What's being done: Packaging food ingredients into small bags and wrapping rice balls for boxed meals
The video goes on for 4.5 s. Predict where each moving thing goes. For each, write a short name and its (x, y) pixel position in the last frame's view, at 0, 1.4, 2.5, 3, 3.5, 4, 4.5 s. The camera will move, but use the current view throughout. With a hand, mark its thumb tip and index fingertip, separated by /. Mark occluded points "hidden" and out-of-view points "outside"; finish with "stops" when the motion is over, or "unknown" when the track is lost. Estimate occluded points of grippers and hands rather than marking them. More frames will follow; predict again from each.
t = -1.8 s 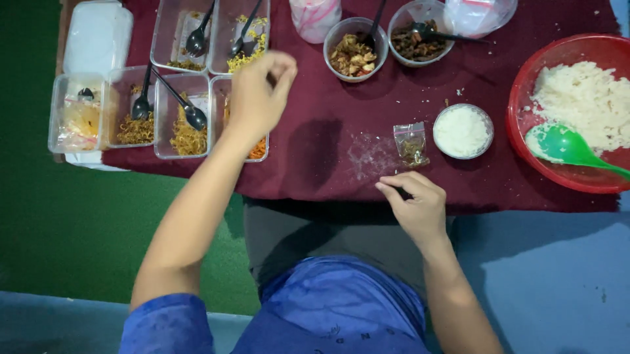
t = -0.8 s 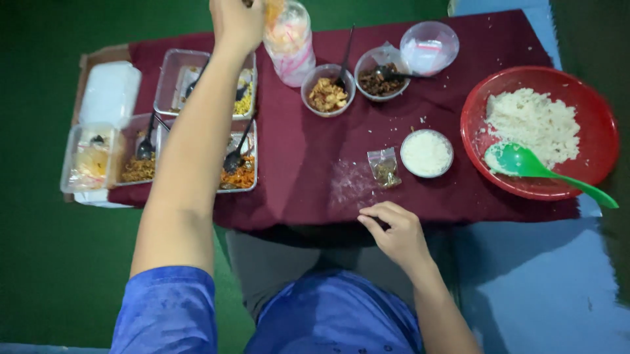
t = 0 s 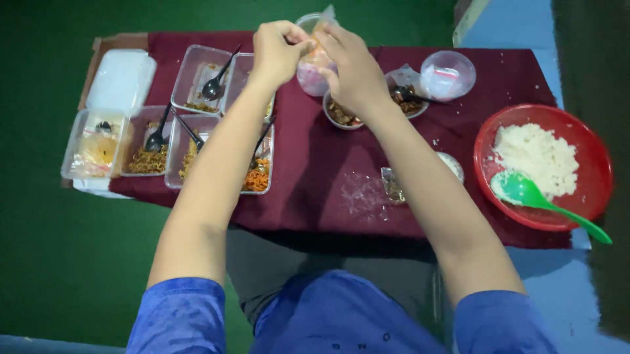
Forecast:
small clear zip bag: (309, 44) (355, 154) (390, 179) (402, 199) (361, 210) (343, 226) (335, 249)
left hand: (313, 46)/(308, 44) (334, 151)/(334, 146) (289, 53)/(283, 72) (332, 55)/(327, 44) (358, 218)/(356, 211) (329, 233)/(326, 240) (327, 234)/(330, 233)
right hand: (322, 72)/(319, 36) (376, 147)/(376, 136) (398, 187)/(401, 187) (425, 198)/(422, 192) (379, 204)/(379, 197) (360, 211)/(360, 210) (337, 242)/(338, 235)

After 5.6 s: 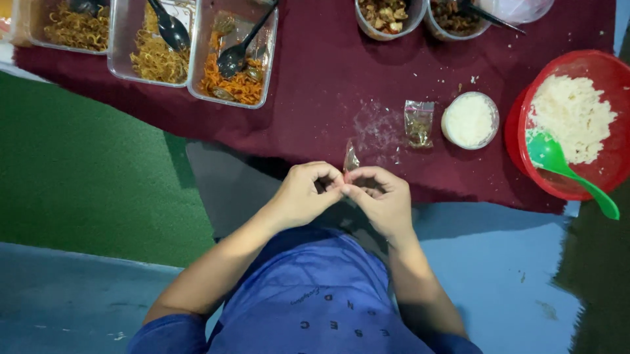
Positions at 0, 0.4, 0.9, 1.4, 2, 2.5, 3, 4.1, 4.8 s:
small clear zip bag: (350, 162) (351, 171) (335, 172) (312, 159) (301, 116) (291, 117) (327, 104) (345, 107) (342, 109)
round clear cup of chicken and chili pieces: (389, 12) (389, 12) (389, 12) (386, 14) (355, 99) stops
black plastic spork: outside outside outside (411, 1) (396, 71) (405, 104) (402, 113) (412, 90) (397, 85)
left hand: (344, 191)/(341, 188) (336, 176)/(333, 179) (323, 172)/(320, 173) (300, 165)/(300, 162) (287, 124)/(290, 118) (276, 129)/(278, 124) (313, 118)/(313, 114) (340, 116)/(342, 109) (333, 112)/(330, 117)
right hand: (342, 187)/(348, 175) (350, 177)/(350, 175) (364, 120)/(359, 118) (396, 45)/(385, 54) (402, 83)/(409, 82) (418, 94)/(406, 100) (414, 108)/(402, 110) (430, 72)/(414, 85) (405, 69)/(399, 74)

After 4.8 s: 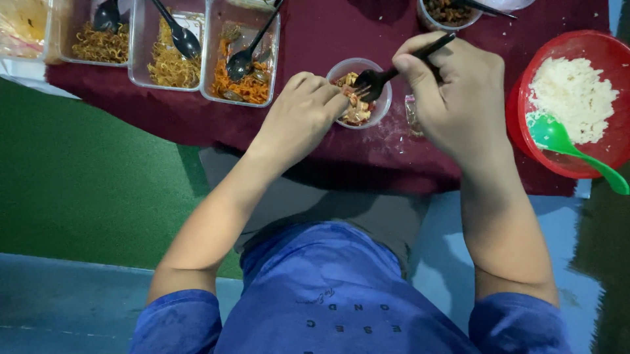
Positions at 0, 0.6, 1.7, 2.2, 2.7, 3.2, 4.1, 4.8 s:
small clear zip bag: (346, 100) (339, 96) (343, 89) (348, 90) (354, 102) (357, 96) (364, 107) (353, 98)
black plastic spork: (396, 70) (404, 81) (391, 102) (403, 101) (416, 91) (431, 91) (410, 84) (437, 75)
left hand: (339, 104)/(336, 108) (320, 98)/(323, 93) (325, 88)/(329, 85) (336, 89)/(338, 84) (353, 93)/(349, 98) (357, 103)/(355, 103) (368, 113)/(363, 116) (346, 88)/(346, 89)
right hand: (401, 53)/(397, 59) (414, 67)/(408, 75) (401, 99)/(396, 97) (424, 97)/(413, 95) (431, 82)/(423, 85) (457, 80)/(441, 88) (422, 62)/(411, 79) (463, 50)/(445, 68)

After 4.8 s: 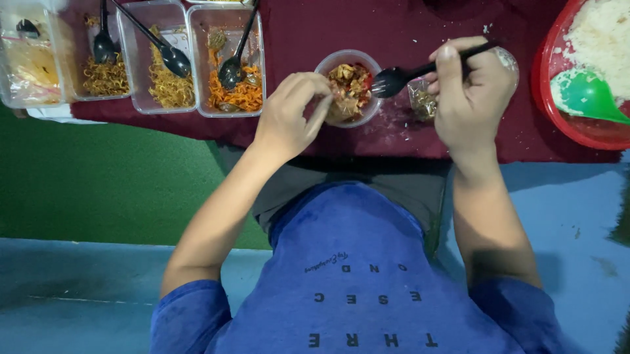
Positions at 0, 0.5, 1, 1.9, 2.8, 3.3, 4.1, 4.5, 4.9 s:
small clear zip bag: (338, 103) (351, 104) (353, 110) (337, 71) (300, 87) (300, 92) (298, 69) (298, 70) (338, 64)
black plastic spork: (423, 70) (387, 89) (385, 93) (381, 93) (378, 78) (377, 83) (367, 84) (380, 81) (434, 69)
left hand: (329, 94)/(328, 96) (341, 99)/(346, 98) (351, 114)/(358, 107) (328, 61)/(329, 69) (289, 98)/(290, 100) (287, 97)/(294, 97) (303, 80)/(309, 75) (303, 74)/(302, 72) (330, 64)/(326, 76)
right hand: (449, 41)/(433, 60) (371, 97)/(362, 92) (358, 104)/(361, 102) (351, 98)/(357, 99) (401, 64)/(390, 68) (400, 79)/(387, 81) (391, 79)/(382, 76) (411, 78)/(401, 76) (489, 67)/(470, 68)

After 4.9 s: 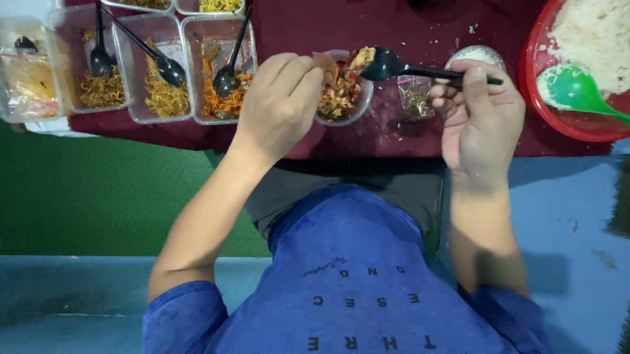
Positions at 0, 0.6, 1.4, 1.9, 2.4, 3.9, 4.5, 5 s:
small clear zip bag: (326, 69) (330, 100) (332, 97) (330, 100) (326, 100) (318, 100) (319, 100) (325, 105)
black plastic spork: (420, 71) (406, 75) (401, 63) (379, 77) (408, 65) (377, 82) (405, 65) (374, 75)
left hand: (318, 69)/(315, 81) (328, 92)/(325, 96) (330, 99)/(322, 99) (327, 98)/(325, 100) (321, 98)/(320, 99) (308, 97)/(311, 93) (309, 95)/(309, 95) (316, 103)/(315, 99)
right hand: (472, 67)/(455, 68) (444, 58)/(432, 61) (426, 42)/(415, 49) (403, 56)/(394, 60) (445, 37)/(432, 51) (393, 70)/(385, 77) (436, 44)/(426, 54) (396, 58)/(387, 64)

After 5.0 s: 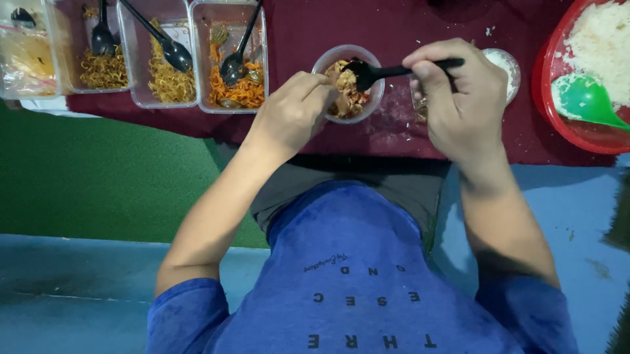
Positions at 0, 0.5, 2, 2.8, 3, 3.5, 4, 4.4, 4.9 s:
small clear zip bag: (339, 99) (341, 100) (351, 94) (350, 90) (334, 86) (334, 87) (379, 149) (412, 142) (430, 143)
round clear cup of chicken and chili pieces: (348, 84) (348, 84) (348, 84) (348, 84) (348, 84) (348, 84) (348, 84) (351, 79) (322, 3)
black plastic spork: (396, 71) (445, 69) (384, 74) (394, 75) (406, 76) (392, 76) (392, 76) (392, 76) (359, 3)
left hand: (330, 96)/(329, 92) (331, 97)/(334, 96) (333, 90)/(335, 99) (338, 85)/(339, 80) (323, 74)/(326, 68) (325, 74)/(322, 48) (372, 154)/(386, 137) (360, 120)/(356, 110) (332, 37)/(327, 47)
right hand: (421, 55)/(410, 60) (459, 17)/(440, 49) (371, 77)/(393, 89) (358, 76)/(358, 76) (440, 20)/(405, 39) (420, 76)/(475, 45) (374, 154)/(377, 158) (410, 149)/(409, 152) (440, 140)/(441, 140)

